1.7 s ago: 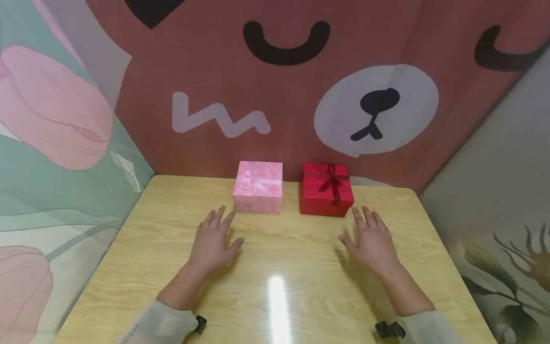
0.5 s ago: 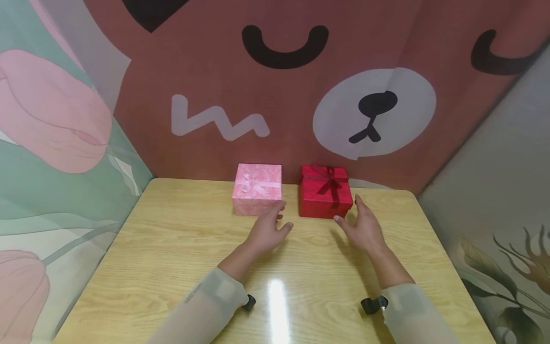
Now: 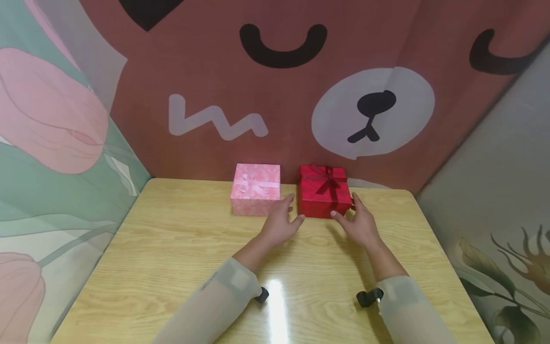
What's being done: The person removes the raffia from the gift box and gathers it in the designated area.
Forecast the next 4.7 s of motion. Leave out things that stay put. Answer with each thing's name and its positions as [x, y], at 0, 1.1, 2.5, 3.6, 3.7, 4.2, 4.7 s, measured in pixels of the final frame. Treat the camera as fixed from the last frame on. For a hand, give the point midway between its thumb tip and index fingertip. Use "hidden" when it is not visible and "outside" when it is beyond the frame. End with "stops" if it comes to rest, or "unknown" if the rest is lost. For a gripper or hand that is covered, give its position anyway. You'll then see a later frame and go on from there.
red gift box lid with bow: [325, 185] [325, 186] [324, 196] [318, 213] [318, 215] [314, 224] [309, 231]
red gift box base: [323, 211] [324, 211] [323, 224] [317, 243] [317, 245] [313, 255] [307, 264]
left hand: [301, 204] [307, 194] [305, 206] [298, 224] [297, 226] [293, 238] [287, 247]
right hand: [346, 202] [344, 196] [344, 210] [340, 228] [340, 230] [336, 241] [331, 250]

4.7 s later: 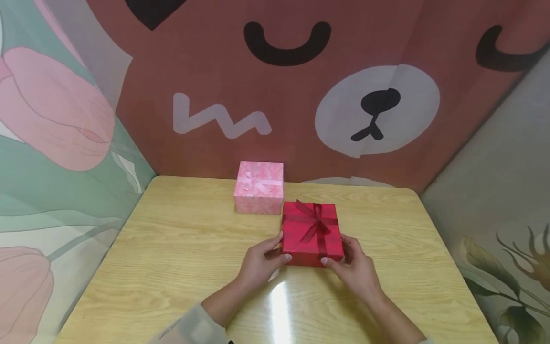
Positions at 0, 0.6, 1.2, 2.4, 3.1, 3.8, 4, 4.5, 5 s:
red gift box lid with bow: [311, 229] [301, 235] [292, 238] [292, 237] [288, 230] [272, 222] [265, 220] [250, 217] [230, 219]
red gift box base: [309, 262] [300, 268] [291, 270] [292, 245] stops
left hand: [289, 245] [278, 251] [269, 256] [268, 254] [262, 248] [244, 241] [238, 240] [221, 236] [200, 233]
right hand: [333, 248] [323, 253] [315, 256] [316, 255] [313, 248] [297, 239] [291, 236] [277, 233] [261, 234]

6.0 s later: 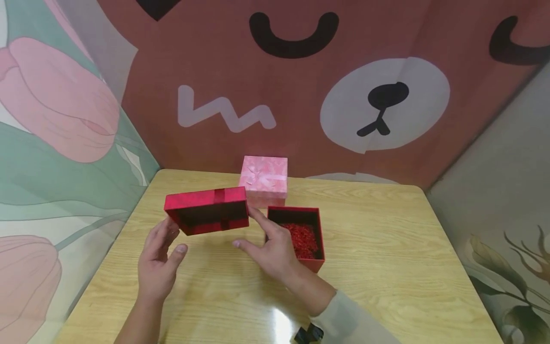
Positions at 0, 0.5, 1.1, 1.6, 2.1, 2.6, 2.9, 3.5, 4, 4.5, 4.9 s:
red gift box lid with bow: [208, 210] [204, 216] [197, 217] [193, 214] [194, 213] stops
left hand: [180, 231] [174, 235] [172, 235] [173, 227] [176, 223] [179, 220] [180, 221] [179, 222] [179, 220] [190, 214] [204, 216]
right hand: [242, 225] [233, 229] [222, 231] [217, 226] [216, 224] [218, 222] [219, 222] [218, 221] [218, 220] [217, 220] [224, 217]

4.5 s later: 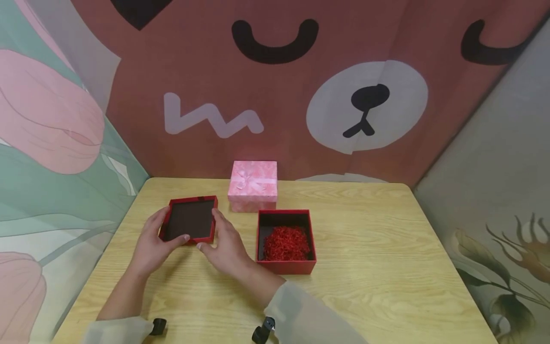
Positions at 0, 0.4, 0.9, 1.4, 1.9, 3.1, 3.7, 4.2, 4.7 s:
red raffia bunch: [286, 244] [286, 244] [286, 244] [286, 244] [286, 244] [286, 244] [286, 244] [265, 243] [264, 246]
left hand: [180, 221] [194, 223] [219, 227] [243, 237] [259, 242] [265, 243] stops
right hand: [208, 226] [215, 222] [232, 221] [254, 225] [266, 229] [277, 238] [272, 243] [271, 245] [266, 248]

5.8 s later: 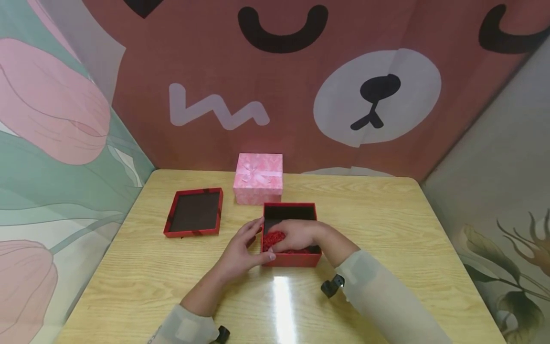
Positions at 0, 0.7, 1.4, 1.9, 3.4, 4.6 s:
red raffia bunch: [278, 240] [291, 237] [299, 227] [314, 219] [368, 215] [371, 219]
right hand: [270, 249] [277, 235] [286, 223] [304, 213] [365, 200] [370, 208]

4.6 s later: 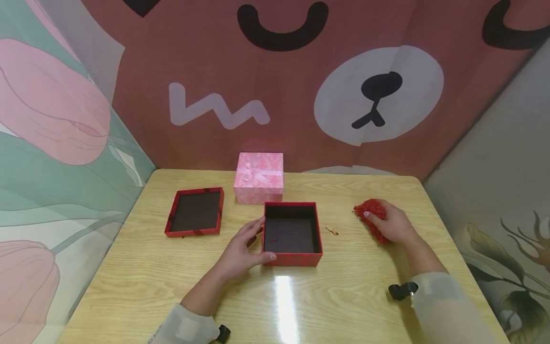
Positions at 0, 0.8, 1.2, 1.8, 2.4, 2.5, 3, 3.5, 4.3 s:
red gift box base: [292, 235] [292, 235] [292, 235] [292, 235] [292, 235] [292, 235] [292, 235] [292, 234] [304, 228]
left hand: [272, 236] [272, 236] [272, 236] [272, 236] [272, 236] [272, 236] [272, 236] [272, 236] [284, 228]
right hand: [372, 207] [376, 204] [376, 202] [365, 203] [336, 218] [332, 221] [320, 231] [313, 238] [325, 231]

